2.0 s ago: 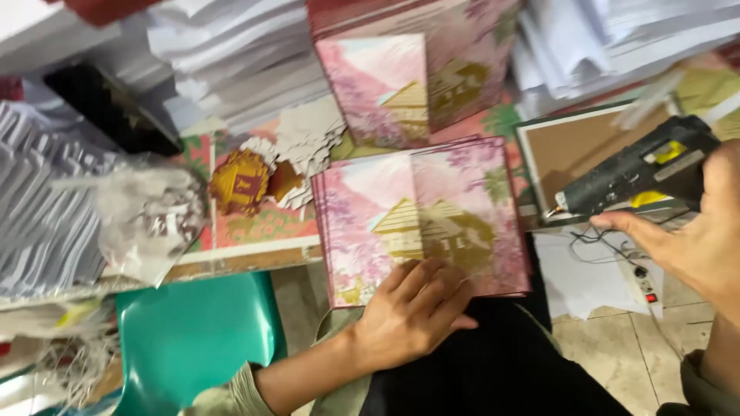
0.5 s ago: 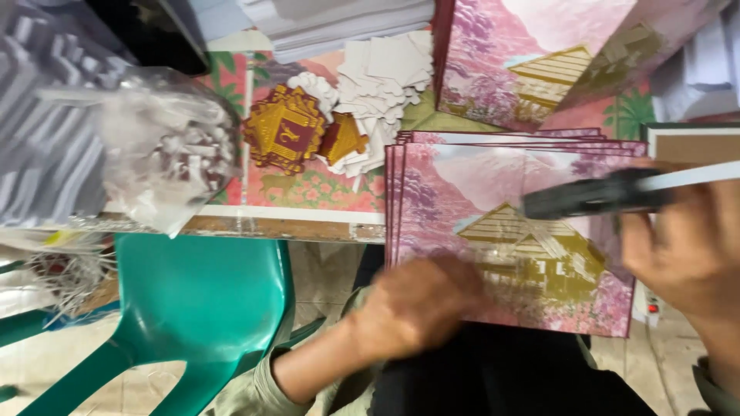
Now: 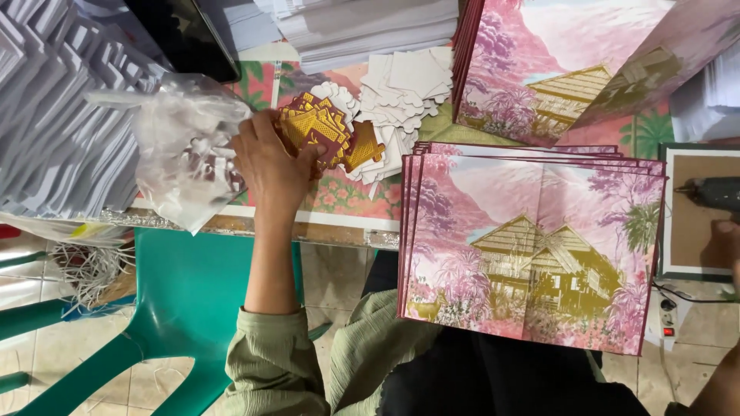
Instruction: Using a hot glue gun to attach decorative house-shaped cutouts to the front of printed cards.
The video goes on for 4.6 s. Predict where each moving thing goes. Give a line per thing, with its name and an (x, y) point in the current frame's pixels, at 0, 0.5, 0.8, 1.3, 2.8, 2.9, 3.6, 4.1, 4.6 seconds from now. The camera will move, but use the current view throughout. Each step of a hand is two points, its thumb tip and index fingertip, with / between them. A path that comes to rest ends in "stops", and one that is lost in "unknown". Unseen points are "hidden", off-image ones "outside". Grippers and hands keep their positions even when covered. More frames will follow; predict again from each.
black hot glue gun: (671, 199) (738, 188) outside outside outside outside outside outside outside
pink printed gatefold card: (590, 64) (590, 64) (590, 64) (590, 64) (554, 69) (548, 63) (585, 174) (522, 246) (547, 262)
gold and maroon house cutout: (314, 133) (383, 152) (555, 249) (530, 240) (527, 243) (525, 241) hidden hidden hidden
left hand: (321, 150)/(278, 119) (379, 157)/(361, 137) (537, 235)/(553, 214) (511, 228)/(515, 213) (527, 258)/(526, 229) (513, 246)/(533, 195) (456, 164)/(431, 121) (498, 211)/(468, 142) (505, 347)/(519, 256)

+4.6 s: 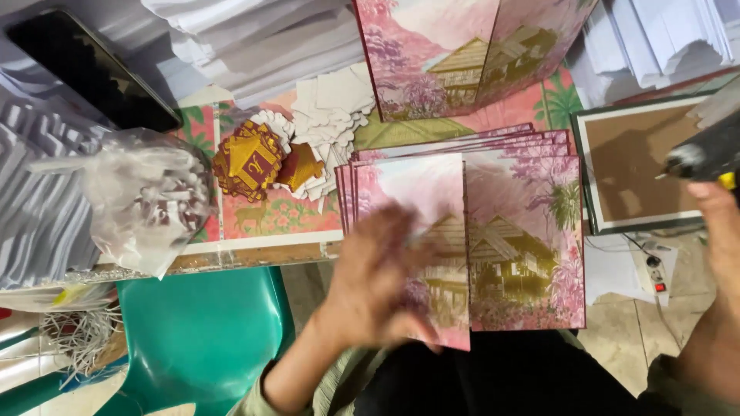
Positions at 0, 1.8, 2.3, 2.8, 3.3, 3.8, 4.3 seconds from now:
black hot glue gun: (711, 153) hidden (649, 136) (676, 130) stops
pink printed gatefold card: (466, 245) (466, 223) stops
gold and maroon house cutout: (252, 159) (255, 151) (261, 158) (340, 179) (465, 220) (463, 217) (459, 223)
left hand: (433, 334)/(437, 244) (263, 168)/(226, 159) (238, 158)/(235, 162) (295, 196)/(305, 191) (439, 199)/(438, 191) (443, 200)/(439, 199) (409, 187)/(406, 177)

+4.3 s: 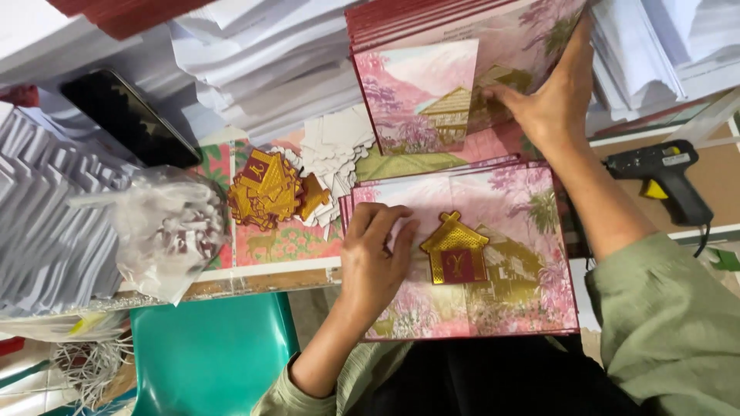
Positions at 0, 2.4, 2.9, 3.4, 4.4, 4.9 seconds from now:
black hot glue gun: (657, 164) (642, 164) (645, 177) (648, 193) (518, 186) (547, 176)
pink printed gatefold card: (474, 87) (461, 248) stops
gold and maroon house cutout: (261, 176) (261, 176) (261, 176) (261, 176) (261, 176) (278, 174)
left hand: (409, 219)/(406, 210) (426, 60)/(441, 8) (423, 246)/(455, 233) (487, 375)/(517, 352) (325, 252)/(323, 245) (262, 184)/(272, 144)
right hand: (488, 85)/(581, 15) (652, 180)/(670, 207) unknown

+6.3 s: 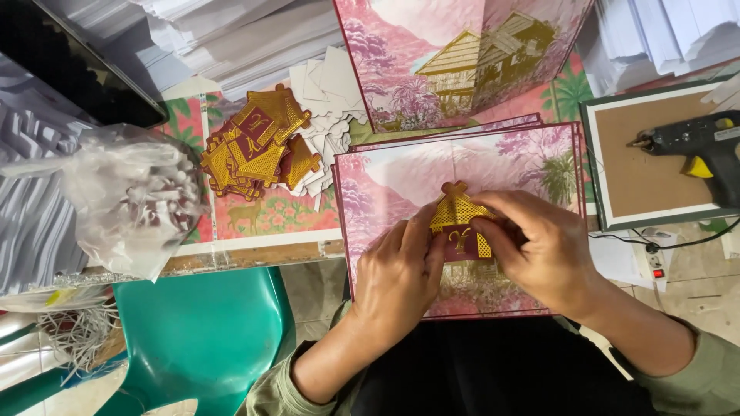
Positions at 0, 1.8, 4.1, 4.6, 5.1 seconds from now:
black hot glue gun: (697, 138) (731, 155) (637, 153) stops
pink printed gatefold card: (474, 52) (458, 219) (462, 226) stops
pink printed gatefold card: hidden (480, 43) (497, 14) (482, 24) (466, 34)
gold and maroon house cutout: (264, 119) (264, 119) (264, 119) (273, 109) (211, 118)
left hand: (441, 236)/(434, 204) (377, 219)/(326, 173) (379, 71)/(321, 14) (262, 116)/(247, 100) (184, 121)/(148, 100)
right hand: (472, 222)/(469, 196) (686, 204)/(707, 232) (563, 14)/outside unknown

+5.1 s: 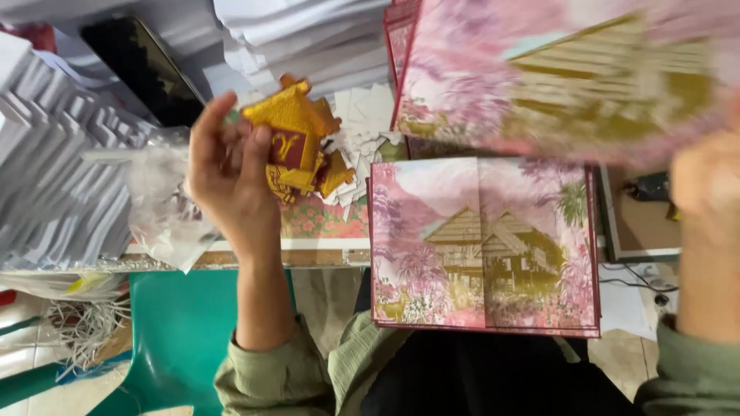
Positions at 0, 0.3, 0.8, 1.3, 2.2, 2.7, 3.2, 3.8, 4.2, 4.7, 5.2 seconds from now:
black hot glue gun: (656, 187) (656, 187) (656, 187) (656, 187) (670, 193) (676, 195) (668, 217) (512, 202) (525, 197) (695, 192) (694, 193)
pink printed gatefold card: (496, 82) (488, 86) (488, 86) (488, 86) (482, 197) (479, 244) stops
gold and maroon house cutout: (287, 129) (384, 200) (484, 235) (481, 239) (479, 257) hidden hidden hidden hidden hidden hidden
gold and maroon house cutout: hidden (310, 120) (310, 120) (310, 120) (310, 120) (315, 135) (375, 211) (397, 194) (398, 199) (455, 220) (486, 243)
left hand: (261, 130)/(239, 111) (361, 211)/(344, 203) (457, 236)/(456, 217) (459, 238)/(462, 220) (280, 94)/(290, 74) (286, 130)/(301, 113) (349, 214)/(340, 217) (376, 198)/(370, 200) (370, 202)/(373, 196) (430, 223)/(422, 213) (462, 240)/(454, 228)

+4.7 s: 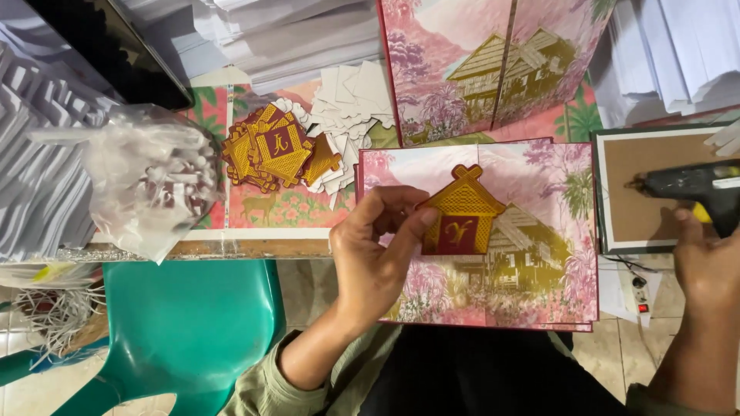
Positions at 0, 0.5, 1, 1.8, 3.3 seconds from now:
black hot glue gun: (700, 185) (705, 188) (705, 188) (705, 188) (547, 217)
pink printed gatefold card: (504, 60) (504, 60) (504, 60) (529, 61) (476, 239)
gold and maroon house cutout: (460, 215) (490, 239) (479, 243) (478, 243) hidden
left hand: (432, 217)/(425, 207) (466, 236)/(458, 223) (461, 238)/(462, 224) (440, 98)/(404, 46) (410, 233)/(353, 171)
right hand: (693, 209)/(708, 219) (520, 244)/(523, 218) (504, 239)/(493, 220) (554, 74)/(585, 20) (566, 223)/(594, 196)

